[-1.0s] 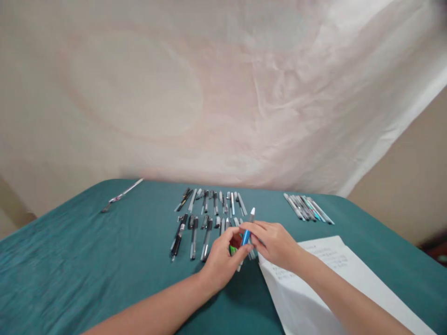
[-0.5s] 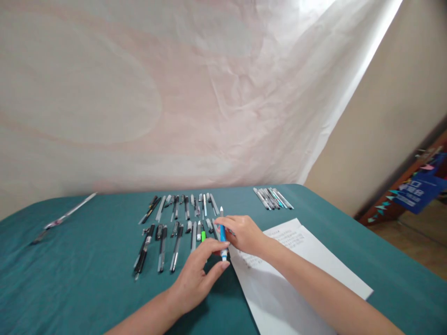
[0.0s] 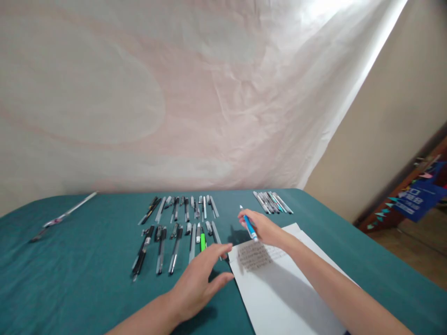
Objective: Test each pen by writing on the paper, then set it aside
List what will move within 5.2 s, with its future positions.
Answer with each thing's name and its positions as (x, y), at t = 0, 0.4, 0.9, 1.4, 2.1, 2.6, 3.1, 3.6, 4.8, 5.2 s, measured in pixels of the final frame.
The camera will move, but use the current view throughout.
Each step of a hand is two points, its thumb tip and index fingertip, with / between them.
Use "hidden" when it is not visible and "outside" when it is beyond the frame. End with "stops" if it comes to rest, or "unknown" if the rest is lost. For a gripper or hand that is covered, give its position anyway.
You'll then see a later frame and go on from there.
blue and white pen: (249, 226) (268, 232) (279, 214) (318, 229) (318, 230) (319, 229) (274, 267) (240, 269) (234, 259) (241, 249)
left hand: (230, 277)/(233, 250) (236, 294)/(247, 282) (241, 314)/(254, 289) (243, 310)/(253, 288) (241, 311)/(254, 286) (240, 312)/(253, 287) (243, 318)/(252, 285) (246, 329)/(252, 288) (243, 304)/(244, 291) (240, 312)/(249, 279)
right hand: (246, 228)/(240, 221) (262, 229)/(259, 228) (270, 214)/(265, 208) (302, 228)/(301, 232) (301, 231)/(302, 236) (303, 229)/(302, 234) (264, 252)/(254, 247) (232, 253)/(228, 253) (233, 258)/(224, 246) (243, 252)/(232, 232)

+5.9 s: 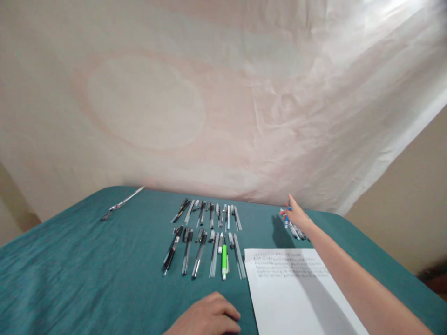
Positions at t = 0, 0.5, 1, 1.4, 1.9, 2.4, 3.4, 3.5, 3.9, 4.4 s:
blue and white pen: (286, 209) (279, 214) (285, 225) stops
translucent gray pen: (239, 255) (239, 255) (239, 255) (239, 255) (239, 255) (239, 250) (240, 233) (239, 239) (236, 257) (246, 278)
left hand: outside outside outside outside outside outside (242, 295)/(244, 292) (241, 293)/(241, 277) (238, 283)/(239, 280) (245, 312)/(245, 308)
right hand: (283, 209)/(285, 196) (282, 218)/(280, 216) (253, 238)/(252, 232) (244, 259)/(244, 254) (239, 261)/(243, 253) (243, 261)/(244, 248) (244, 252)/(242, 239) (240, 255)/(237, 239) (230, 272)/(229, 253) (260, 243)/(259, 226)

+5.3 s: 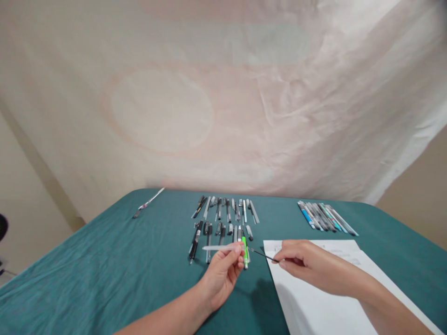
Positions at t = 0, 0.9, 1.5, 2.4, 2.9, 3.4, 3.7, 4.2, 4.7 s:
thin black ink refill: (267, 257) (239, 247) hidden hidden hidden hidden hidden hidden hidden
left hand: (241, 248)/(242, 244) (238, 249)/(239, 244) (240, 252)/(241, 247) (241, 252)/(242, 247) (242, 253)/(243, 248) (243, 252)/(243, 250) (243, 251)/(244, 253) (243, 249)/(246, 252) (244, 251)/(246, 257)
right hand: (283, 262)/(288, 277) (270, 232)/(263, 224) (256, 242)/(253, 244) (252, 255)/(246, 254) (251, 254)/(245, 251) (248, 252)/(251, 263) (248, 252)/(252, 265) (248, 253)/(252, 265) (248, 258)/(251, 266)

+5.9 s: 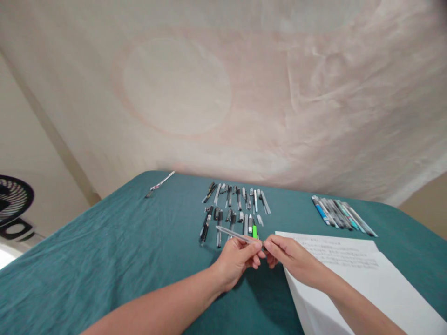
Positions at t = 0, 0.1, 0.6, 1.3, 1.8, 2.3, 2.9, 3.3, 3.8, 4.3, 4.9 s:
translucent gray pen: (239, 235) (239, 236) (239, 235) (238, 236) (241, 234) (249, 227) (348, 232) (427, 263) (431, 267) stops
left hand: (262, 243)/(264, 249) (262, 243)/(263, 250) (262, 243)/(264, 248) (264, 244)/(265, 243) (264, 242)/(266, 241) (264, 237)/(267, 245) (311, 296)/(313, 282) (302, 300)/(305, 275) (301, 300)/(304, 277) unknown
right hand: (265, 243)/(267, 258) (264, 245)/(266, 253) (264, 246)/(266, 251) (266, 240)/(268, 255) (268, 243)/(267, 251) (277, 232)/(269, 241) (337, 229)/(323, 226) (390, 253)/(389, 258) (399, 260)/(401, 271) stops

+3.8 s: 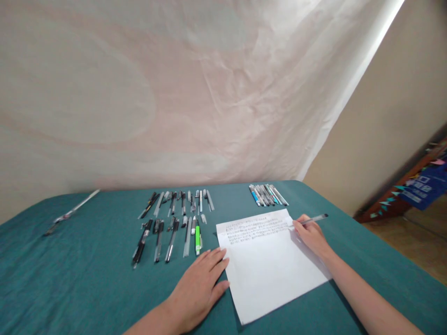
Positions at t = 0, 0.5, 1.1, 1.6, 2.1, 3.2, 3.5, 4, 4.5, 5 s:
translucent gray pen: (309, 221) (309, 221) (308, 222) (310, 221) (309, 221) (310, 221) (317, 222) (281, 221) (235, 231) (229, 234)
right hand: (295, 222)/(297, 230) (295, 223)/(297, 229) (295, 223)/(297, 229) (296, 223)/(298, 229) (296, 223)/(298, 229) (296, 224)/(298, 230) (301, 222)/(302, 228) (267, 220)/(264, 219) (230, 231)/(228, 228) (229, 243)/(221, 231)

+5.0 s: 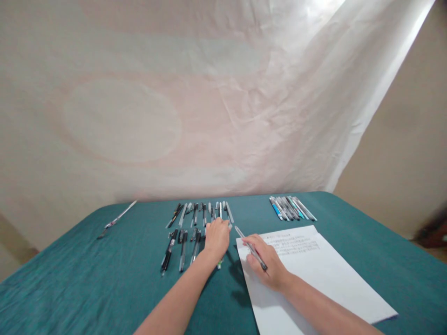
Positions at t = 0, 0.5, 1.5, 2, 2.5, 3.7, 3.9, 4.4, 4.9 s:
translucent gray pen: (251, 248) (251, 247) (253, 246) (250, 247) (241, 229) (265, 211) stops
clear pen cap: (230, 226) (231, 217) (235, 222) (237, 223) (223, 217) (260, 202) stops
bright green and white pen: (220, 262) (220, 262) (220, 262) (220, 262) (220, 262) (220, 262) (220, 262) (218, 251) (215, 236)
left hand: (230, 228)/(233, 224) (232, 215)/(235, 216) (241, 222)/(241, 220) (240, 220)/(239, 219) (222, 220)/(219, 213) (207, 244)/(210, 234) (207, 244)/(211, 235) (210, 246)/(216, 241) (215, 244)/(214, 231)
right hand: (251, 258)/(242, 243) (255, 257)/(245, 246) (255, 253)/(245, 249) (251, 253)/(241, 247) (257, 237)/(254, 236) (242, 228)/(247, 228) (219, 249)/(224, 243) (222, 256)/(223, 248) (221, 245)/(223, 235)

